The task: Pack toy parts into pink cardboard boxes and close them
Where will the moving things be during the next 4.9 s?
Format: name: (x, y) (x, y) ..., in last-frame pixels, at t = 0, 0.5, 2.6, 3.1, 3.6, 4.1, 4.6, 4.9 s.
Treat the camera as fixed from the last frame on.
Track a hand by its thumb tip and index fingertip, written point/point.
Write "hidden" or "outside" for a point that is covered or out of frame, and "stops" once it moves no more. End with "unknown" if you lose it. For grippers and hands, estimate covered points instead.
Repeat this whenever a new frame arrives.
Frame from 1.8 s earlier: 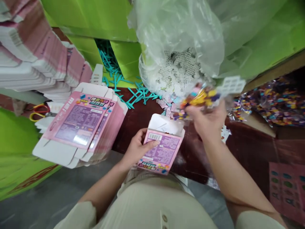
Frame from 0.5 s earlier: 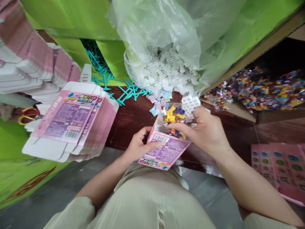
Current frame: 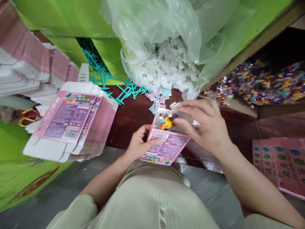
pink cardboard box: (166, 143) (164, 150) (239, 157) stops
pink cardboard box: (66, 120) (66, 120) (65, 99) (163, 136) (165, 140) (163, 141) (164, 141) (160, 141)
left hand: (160, 140)/(155, 130) (158, 145)/(156, 133) (40, 145)/outside (150, 142)/(146, 126) (156, 137)/(148, 112) (154, 122)/(153, 118) (159, 124)/(155, 122) (151, 125)/(147, 124)
right hand: (176, 120)/(176, 111) (178, 144)/(175, 137) (189, 141)/(187, 135) (168, 125)/(166, 118) (180, 130)/(190, 114) (179, 131)/(179, 119) (175, 125)/(174, 125) (172, 121)/(166, 120)

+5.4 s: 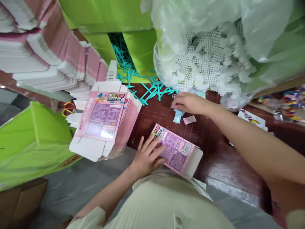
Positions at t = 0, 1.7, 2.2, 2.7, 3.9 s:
pink cardboard box: (175, 151) (173, 141) (180, 148) (193, 155) (179, 144)
pattern card with teal tool and sachet: hidden (256, 124) (253, 124) outside (197, 122)
left hand: (163, 157)/(164, 147) (169, 141)/(165, 123) (179, 146)/(172, 132) (187, 155)/(181, 137) (173, 146)/(166, 133)
right hand: (174, 106)/(172, 108) (274, 113)/(267, 108) (253, 120)/(268, 130) outside (193, 126)/(194, 118)

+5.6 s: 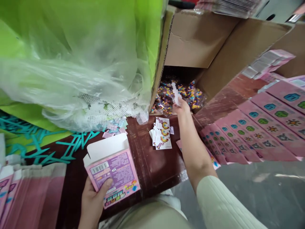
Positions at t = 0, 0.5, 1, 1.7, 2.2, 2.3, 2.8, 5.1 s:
pink cardboard box: (113, 173) (116, 177) (100, 197) (110, 202) (105, 207) (101, 207) (125, 215) (201, 157)
pink cardboard box: outside outside outside outside outside outside outside (127, 180)
white plastic pegboard: (176, 94) (156, 119) (139, 116) (109, 178) (96, 192) (105, 195) hidden hidden
small bag of colorful beads: hidden hidden (140, 132) (133, 138) stops
left hand: (111, 177)/(101, 170) (114, 180)/(107, 172) (103, 197)/(96, 188) (115, 206)/(104, 190) (115, 207)/(102, 192) (115, 209)/(100, 191) (127, 204)/(119, 185) unknown
right hand: (178, 92)/(176, 94) (162, 119)/(166, 115) (143, 117)/(147, 112) (116, 173)/(117, 166) (91, 203)/(87, 186) (97, 213)/(93, 197) (145, 186)/(140, 181) (134, 185)/(120, 178)

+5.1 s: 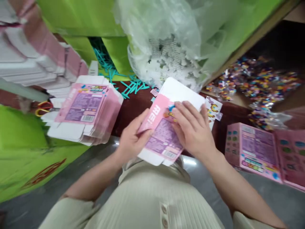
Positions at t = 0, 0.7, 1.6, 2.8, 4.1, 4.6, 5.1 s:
pink cardboard box: (167, 124) (162, 134) (166, 141) (152, 134) (139, 134) (140, 134) (143, 136)
small bag of colorful beads: (179, 98) (179, 98) (179, 98) (174, 98) hidden (147, 105) (131, 104)
printed pattern card: (213, 110) (213, 110) (213, 110) (186, 97) (142, 103) (140, 98) (151, 106)
right hand: (181, 123)/(180, 107) (177, 127)/(176, 114) (176, 129)/(175, 126) (186, 97)/(191, 98) (140, 104)/(138, 99) (138, 99)/(141, 95) (147, 105)/(144, 102)

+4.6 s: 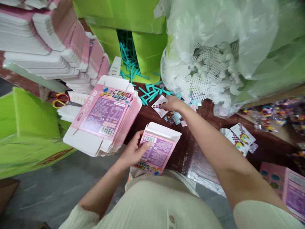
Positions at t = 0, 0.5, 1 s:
pink cardboard box: (156, 149) (160, 157) (176, 166)
small bag of colorful beads: (169, 117) (168, 128) (225, 150)
printed pattern card: (161, 106) (185, 134) (201, 148)
left hand: (150, 142)/(148, 133) (158, 151)/(152, 139) (176, 159)/(172, 141)
right hand: (159, 107)/(162, 102) (182, 131)/(176, 124) (196, 147)/(181, 140)

